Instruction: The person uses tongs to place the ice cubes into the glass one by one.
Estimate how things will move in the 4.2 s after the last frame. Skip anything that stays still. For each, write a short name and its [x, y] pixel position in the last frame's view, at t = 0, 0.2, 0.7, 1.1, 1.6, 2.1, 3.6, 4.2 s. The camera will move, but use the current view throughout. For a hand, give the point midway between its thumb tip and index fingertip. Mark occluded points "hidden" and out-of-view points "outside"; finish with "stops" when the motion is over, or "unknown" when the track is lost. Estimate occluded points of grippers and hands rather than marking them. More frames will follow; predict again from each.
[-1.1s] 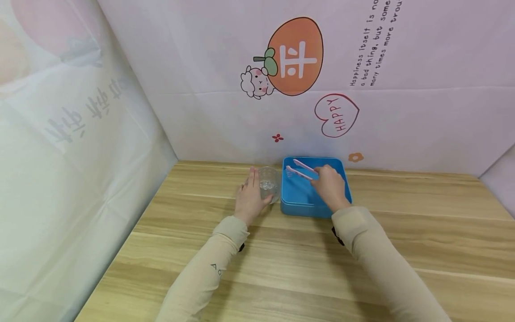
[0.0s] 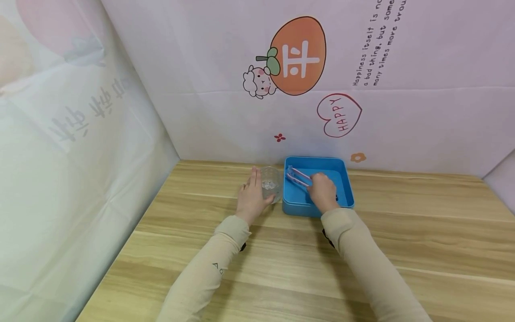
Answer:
pink tongs: [301, 178] [301, 178] [302, 179] [305, 179] [309, 174] [307, 170] [294, 176] [304, 166]
right hand: [314, 183] [313, 183] [314, 183] [318, 182] [323, 180] [321, 176] [308, 180] [317, 171]

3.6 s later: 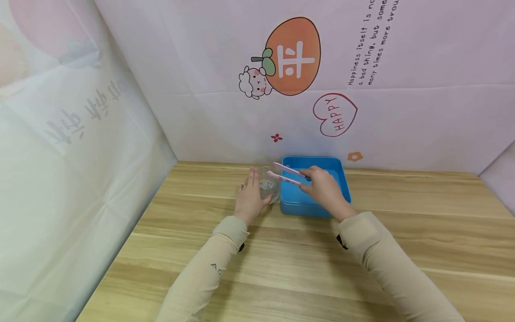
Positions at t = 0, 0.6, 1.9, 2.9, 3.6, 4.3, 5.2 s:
pink tongs: [291, 175] [301, 166] [297, 176] [297, 176] [305, 174] [303, 168] [286, 180]
clear ice cube: hidden hidden [287, 171] [287, 170] [291, 168] [285, 162] [268, 176]
right hand: [304, 180] [314, 170] [309, 180] [309, 178] [318, 178] [317, 174] [301, 185]

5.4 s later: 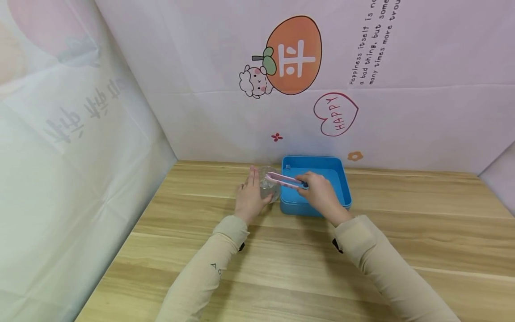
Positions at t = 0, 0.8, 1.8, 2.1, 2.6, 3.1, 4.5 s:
pink tongs: [286, 180] [294, 170] [302, 173] [300, 176] [297, 174] [297, 174] [307, 176]
right hand: [301, 185] [308, 174] [315, 177] [312, 179] [309, 179] [308, 179] [320, 179]

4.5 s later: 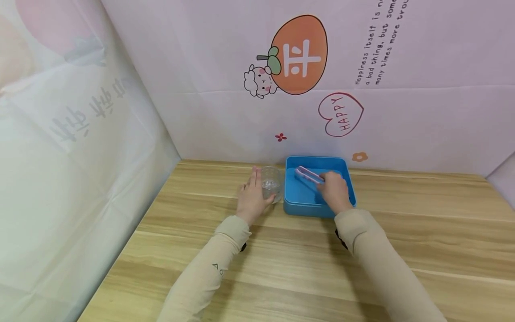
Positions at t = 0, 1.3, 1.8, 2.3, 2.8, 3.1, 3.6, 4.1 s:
pink tongs: [311, 176] [292, 178] [293, 180] [293, 181] [297, 175] [305, 166] [344, 159] [376, 175]
clear ice cube: [299, 170] [275, 172] hidden hidden hidden hidden hidden hidden
right hand: [324, 180] [306, 185] [306, 187] [307, 187] [311, 181] [321, 173] [357, 166] [385, 190]

